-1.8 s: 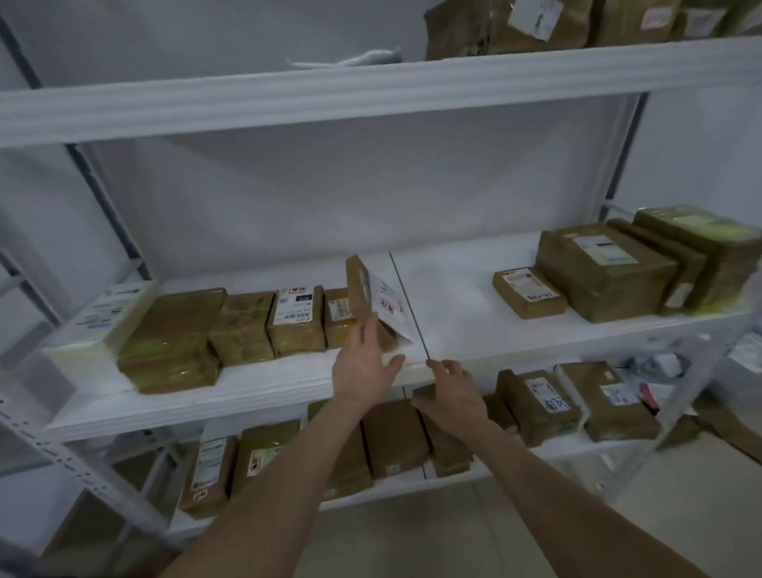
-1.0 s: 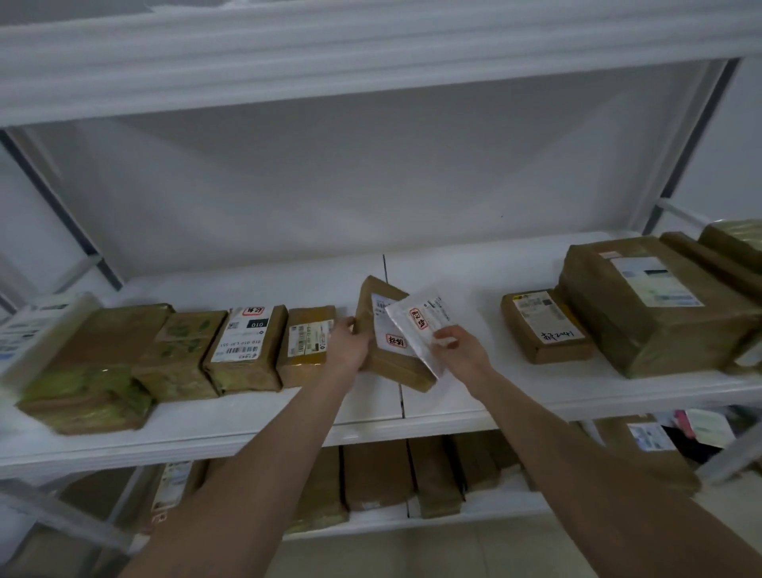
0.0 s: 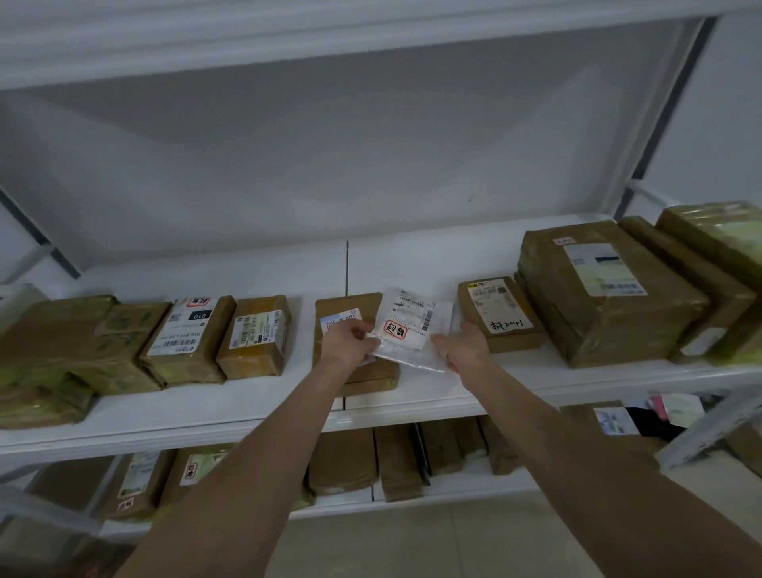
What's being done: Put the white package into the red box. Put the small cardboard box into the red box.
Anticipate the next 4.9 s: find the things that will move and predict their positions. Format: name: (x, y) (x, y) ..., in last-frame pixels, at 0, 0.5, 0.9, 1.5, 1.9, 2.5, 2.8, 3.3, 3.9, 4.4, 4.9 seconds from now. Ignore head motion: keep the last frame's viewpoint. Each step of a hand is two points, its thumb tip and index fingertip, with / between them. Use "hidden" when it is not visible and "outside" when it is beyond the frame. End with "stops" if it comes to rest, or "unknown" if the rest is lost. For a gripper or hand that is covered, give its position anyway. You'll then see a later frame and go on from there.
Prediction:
white plastic mailer: (412, 329) (416, 326) (413, 338) (314, 429) outside outside outside outside outside outside outside
left hand: (376, 345)/(371, 334) (379, 338)/(375, 337) (378, 361)/(372, 345) (274, 454)/(272, 455) outside outside outside outside outside outside outside
right hand: (434, 341)/(452, 330) (447, 354)/(446, 343) (443, 364)/(445, 339) (332, 449)/(340, 424) outside/(183, 571) outside outside outside outside outside outside

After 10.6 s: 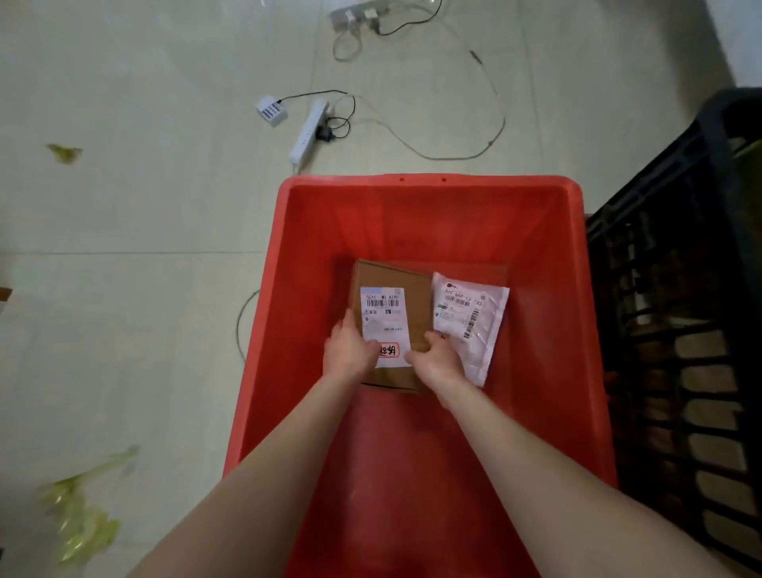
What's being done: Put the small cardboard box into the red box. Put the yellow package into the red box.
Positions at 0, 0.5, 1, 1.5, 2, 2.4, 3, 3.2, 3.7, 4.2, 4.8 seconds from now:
flat brown cardboard box: (391, 325) (376, 324) (373, 326) (373, 326) (373, 326) hidden hidden hidden hidden hidden hidden
left hand: (368, 343)/(354, 309) (362, 389)/(370, 345) (405, 461)/(411, 380) outside unknown
right hand: (406, 354)/(420, 335) (408, 387)/(398, 343) (464, 454)/(475, 385) outside unknown

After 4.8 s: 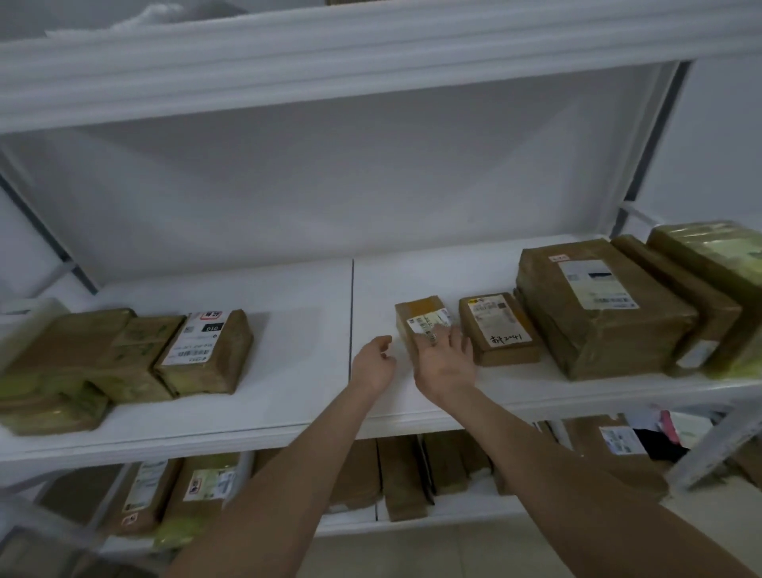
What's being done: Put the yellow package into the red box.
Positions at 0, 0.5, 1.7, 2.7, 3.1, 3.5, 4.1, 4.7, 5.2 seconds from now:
taped box with white 010 label: (205, 352) (202, 350) (307, 357) (280, 364) (282, 355) (266, 360) (121, 564) outside outside
left hand: (386, 357)/(386, 335) (222, 364)/(219, 336) (282, 368)/(307, 340) (244, 377)/(253, 359) (241, 382)/(249, 347) (226, 394)/(231, 352) outside outside outside
right hand: (421, 365)/(420, 330) (235, 376)/(250, 333) (324, 359)/(340, 321) (275, 383)/(297, 356) (279, 386)/(305, 342) (262, 388)/(287, 344) outside/(144, 524) outside outside

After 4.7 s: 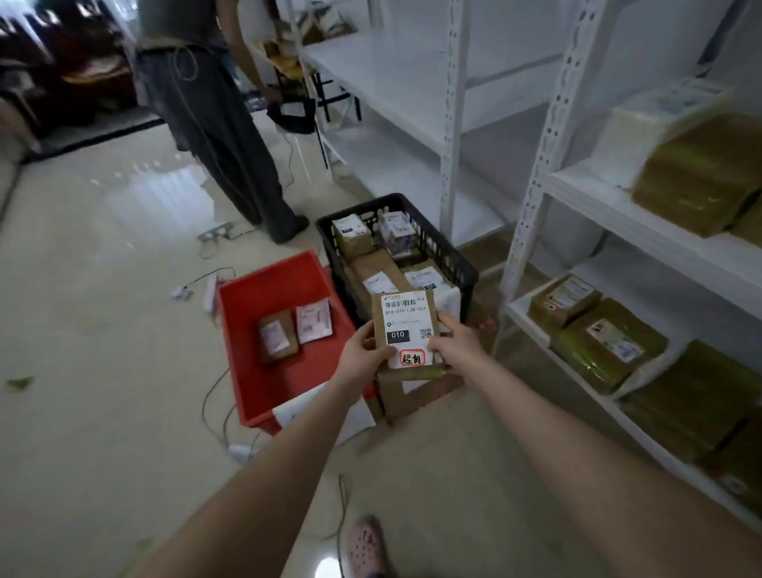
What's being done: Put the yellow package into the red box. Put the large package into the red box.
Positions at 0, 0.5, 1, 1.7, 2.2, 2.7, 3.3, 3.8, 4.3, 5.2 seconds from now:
taped box with white 010 label: (408, 334) (299, 333) (319, 352) (318, 340) stops
taped box with yellow label: (750, 220) (750, 220) (750, 220) (750, 220) (750, 220) (750, 220) (750, 220) outside outside outside
left hand: (396, 352)/(378, 322) (280, 339)/(277, 322) (305, 354)/(303, 350) (307, 345)/(297, 337) (307, 324)/(302, 297) (408, 302)/(420, 265) (716, 385)/outside outside outside outside
right hand: (430, 346)/(434, 311) (310, 331)/(311, 308) (315, 350)/(324, 337) (317, 344)/(323, 328) (318, 320)/(322, 297) (443, 302)/(463, 275) outside outside outside outside

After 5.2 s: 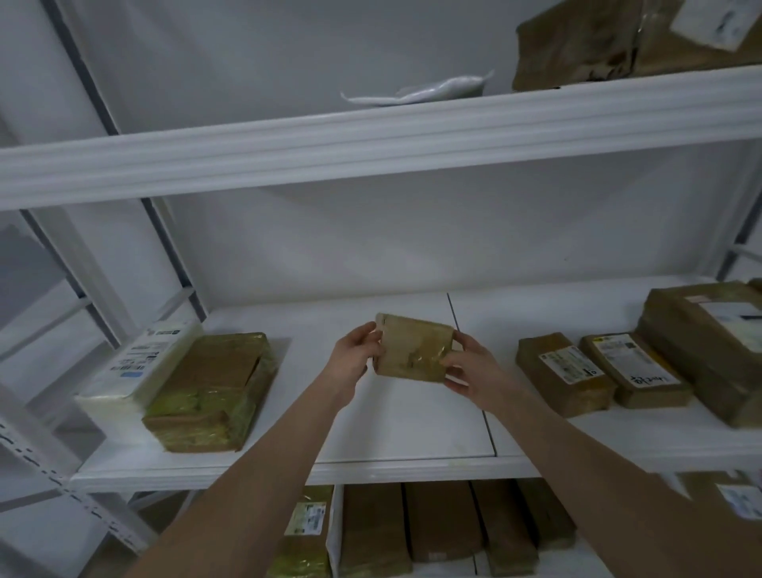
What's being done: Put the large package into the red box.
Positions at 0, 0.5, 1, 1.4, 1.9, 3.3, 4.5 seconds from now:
taped box with yellow label: (413, 348) (422, 335) (408, 352) (366, 367) (258, 485) outside outside
left hand: (382, 350)/(380, 328) (391, 351)/(396, 340) (390, 372)/(381, 345) (339, 382)/(328, 359) (239, 541)/(211, 504) outside outside
right hand: (441, 362)/(440, 335) (443, 358)/(450, 350) (424, 383)/(431, 346) (380, 393)/(383, 355) (284, 510)/(275, 461) outside outside

